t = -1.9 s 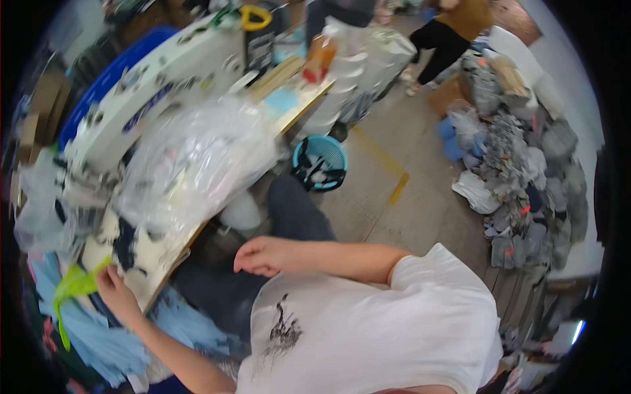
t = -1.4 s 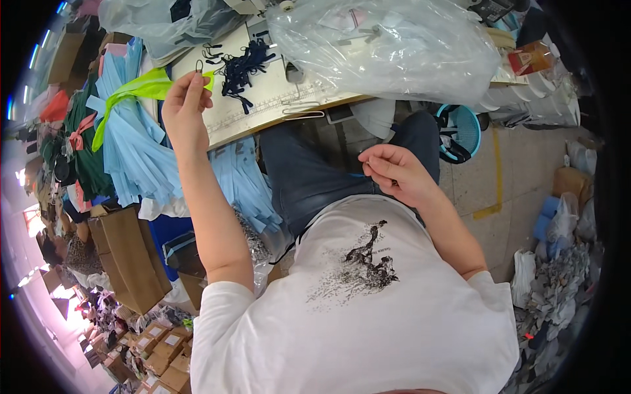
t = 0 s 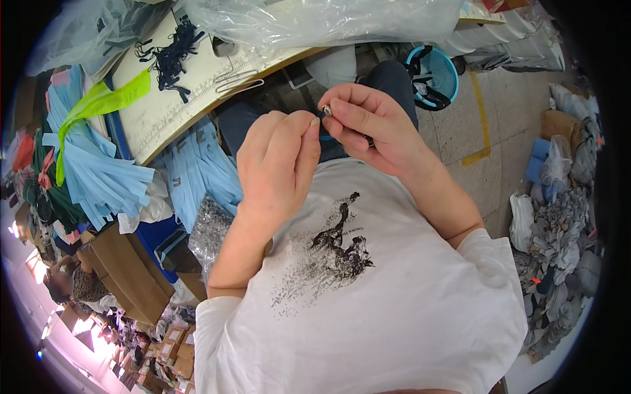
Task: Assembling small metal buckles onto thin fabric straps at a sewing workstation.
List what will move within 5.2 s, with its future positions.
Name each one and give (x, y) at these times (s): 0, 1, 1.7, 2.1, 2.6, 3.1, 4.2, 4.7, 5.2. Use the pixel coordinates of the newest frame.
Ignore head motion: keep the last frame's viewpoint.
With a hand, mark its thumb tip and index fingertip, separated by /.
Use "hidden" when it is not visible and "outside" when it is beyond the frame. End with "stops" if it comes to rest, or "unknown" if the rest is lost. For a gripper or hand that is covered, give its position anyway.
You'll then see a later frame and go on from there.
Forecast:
navy cord pull strap: (319, 114) hidden (320, 115) (321, 111) (320, 116) (325, 113) (323, 106) (326, 100) (323, 106)
handful of small metal buckles: (369, 141) (356, 113) hidden hidden hidden (362, 111) hidden hidden hidden
small metal buckle: (326, 110) (317, 111) (321, 114) (318, 120) (314, 122) hidden (312, 108) (310, 120) (297, 118)
left hand: (313, 129)/(311, 122) (316, 129)/(310, 121) (320, 123)/(314, 105) (313, 130)/(302, 108) (315, 147)/(312, 112) (316, 123)/(317, 106) (320, 119)/(306, 94) (316, 129)/(310, 108) (303, 124)/(293, 108)
right hand: (344, 102)/(326, 105) (330, 112)/(315, 111) (331, 105)/(317, 113) (335, 96)/(324, 102) (340, 91)/(329, 96) (331, 104)/(322, 106) (340, 90)/(331, 93) (349, 77)/(336, 84) (351, 90)/(339, 97)

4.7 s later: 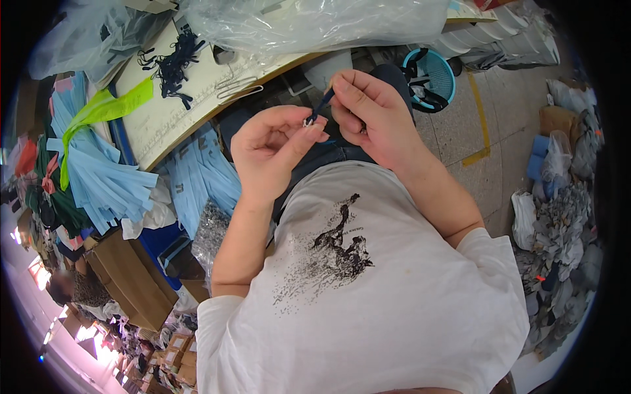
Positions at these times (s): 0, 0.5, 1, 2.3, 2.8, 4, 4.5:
navy cord pull strap: hidden hidden hidden hidden (173, 104) (90, 177) (155, 173)
handful of small metal buckles: hidden hidden hidden hidden (347, 165) (360, 170) (357, 182)
small metal buckle: (308, 122) (295, 120) (298, 123) hidden hidden hidden hidden
left hand: (313, 131)/(307, 110) (301, 126)/(291, 111) (290, 131)/(291, 107) (164, 391)/(130, 391) (182, 107)/(177, 113) (76, 174)/(69, 161) (220, 174)/(231, 161)
right hand: (344, 80)/(331, 87) (346, 92)/(335, 99) (339, 89)/(329, 98) (322, 147)/(315, 151) (330, 149)/(322, 153) (342, 159)/(332, 164) (338, 165)/(328, 169)

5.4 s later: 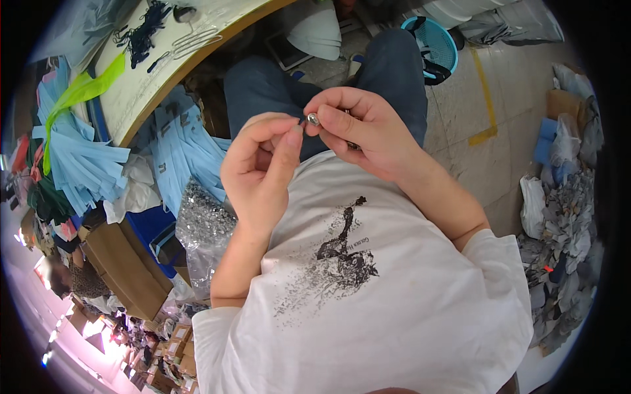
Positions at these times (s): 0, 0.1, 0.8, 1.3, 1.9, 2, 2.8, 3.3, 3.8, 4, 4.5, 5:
navy cord pull strap: (301, 121) (305, 121) (285, 116) (303, 90) (312, 66) (314, 66) (312, 62) (310, 59) (264, 80) (267, 79) (274, 82) (269, 74)
handful of small metal buckles: (352, 144) (355, 142) (327, 108) (343, 85) (359, 62) (358, 63) hidden hidden hidden hidden (306, 70) (303, 60)
small metal buckle: (313, 119) (316, 114) (288, 113) (307, 81) (320, 60) (318, 61) (309, 63) (303, 64) (288, 67) (282, 69) (267, 73) (266, 73)
left hand: (292, 136)/(290, 120) (296, 132)/(293, 116) (288, 125)/(278, 110) (290, 96)/(288, 91) (305, 72)/(302, 72) (304, 71)/(302, 72) (340, 66)/(339, 46) (302, 75)/(296, 58) (261, 107)/(252, 90) (259, 93)/(260, 77) (266, 90)/(267, 82) (255, 81)/(259, 72)
right hand: (326, 109)/(308, 113) (330, 105)/(313, 108) (299, 106)/(288, 109) (320, 71)/(303, 79) (334, 54)/(319, 58) (332, 55)/(316, 60) (349, 43)/(337, 52) (323, 52)/(319, 58) (272, 62)/(272, 70) (272, 69)/(272, 73) (280, 72)/(282, 66) (277, 67)/(279, 62)

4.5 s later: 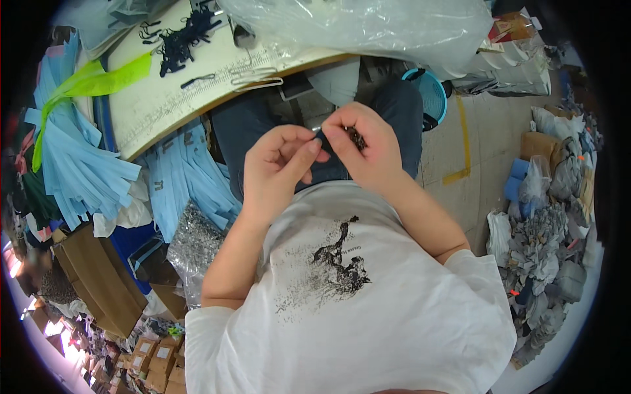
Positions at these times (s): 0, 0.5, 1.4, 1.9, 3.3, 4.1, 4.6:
navy cord pull strap: (322, 139) (321, 132) (315, 128) (320, 125) (318, 124) (315, 122) hidden
handful of small metal buckles: (355, 137) (355, 128) hidden hidden (364, 128) hidden hidden
small metal buckle: (317, 129) (318, 130) (321, 131) (312, 129) (298, 130) (298, 143) hidden
left hand: (313, 144)/(313, 135) (307, 135)/(310, 126) (300, 135)/(307, 124) (306, 137)/(309, 123) (303, 138)/(300, 119) (305, 148)/(294, 132) (123, 279)/(81, 208)
right hand: (332, 132)/(333, 127) (331, 128)/(333, 123) (324, 138)/(328, 126) (329, 117)/(322, 122) (332, 115)/(337, 114) (330, 102)/(324, 111) (537, 91)/(528, 74)

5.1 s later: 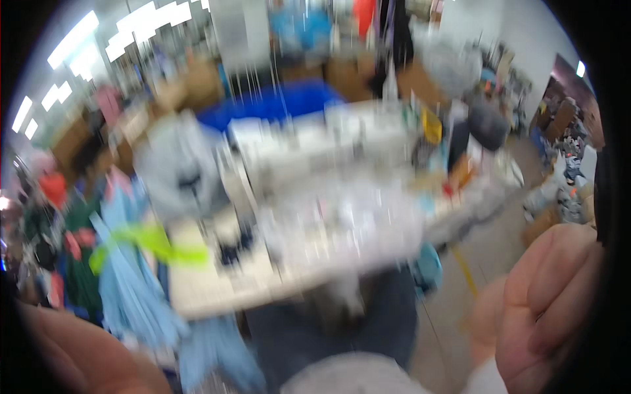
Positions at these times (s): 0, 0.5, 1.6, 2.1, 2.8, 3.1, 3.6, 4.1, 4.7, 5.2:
navy cord pull strap: hidden (362, 265) hidden (337, 328) hidden hidden hidden (351, 340) stops
handful of small metal buckles: hidden hidden (365, 338) (383, 339) (379, 337) (380, 341) (382, 349) (373, 336) hidden hidden
small metal buckle: hidden hidden hidden (365, 328) (362, 342) (362, 340) (362, 338) (355, 338) (352, 341) (349, 344)
right hand: (510, 354)/(513, 360) (527, 297)/(517, 300) (356, 326)/(339, 327) (371, 322)/(357, 324) (366, 346)/(362, 338) (368, 338)/(357, 337) (369, 333)/(357, 335) (363, 336)/(355, 340) (356, 336)/(348, 336) (360, 329)/(355, 331)

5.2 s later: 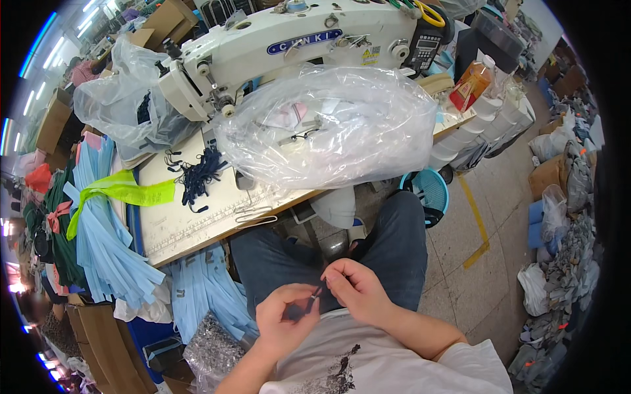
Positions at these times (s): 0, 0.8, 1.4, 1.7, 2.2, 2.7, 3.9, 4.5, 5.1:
navy cord pull strap: (318, 290) (319, 286) (313, 286) (317, 286) (317, 284) (306, 292) hidden hidden hidden
navy cord pull strap: (200, 209) (200, 209) (200, 209) (200, 209) (200, 209) (200, 209) (180, 216) hidden hidden
handful of small metal buckles: hidden (348, 287) (347, 281) (346, 276) (340, 276) hidden (347, 299) (342, 284) (349, 284)
left hand: (316, 302)/(310, 292) (312, 293)/(315, 281) (306, 293)/(307, 281) (310, 295)/(313, 281) (309, 291)/(311, 279) (292, 298)/(300, 292) (183, 225)/(181, 220) (296, 290)/(298, 273) (306, 299)/(297, 285)
right hand: (330, 276)/(325, 278) (328, 285)/(327, 282) (326, 288)/(325, 284) (329, 281)/(326, 282) (328, 283)/(327, 281) (329, 274)/(329, 274) (327, 279)/(312, 286) (334, 290)/(322, 284) (328, 298)/(327, 286)

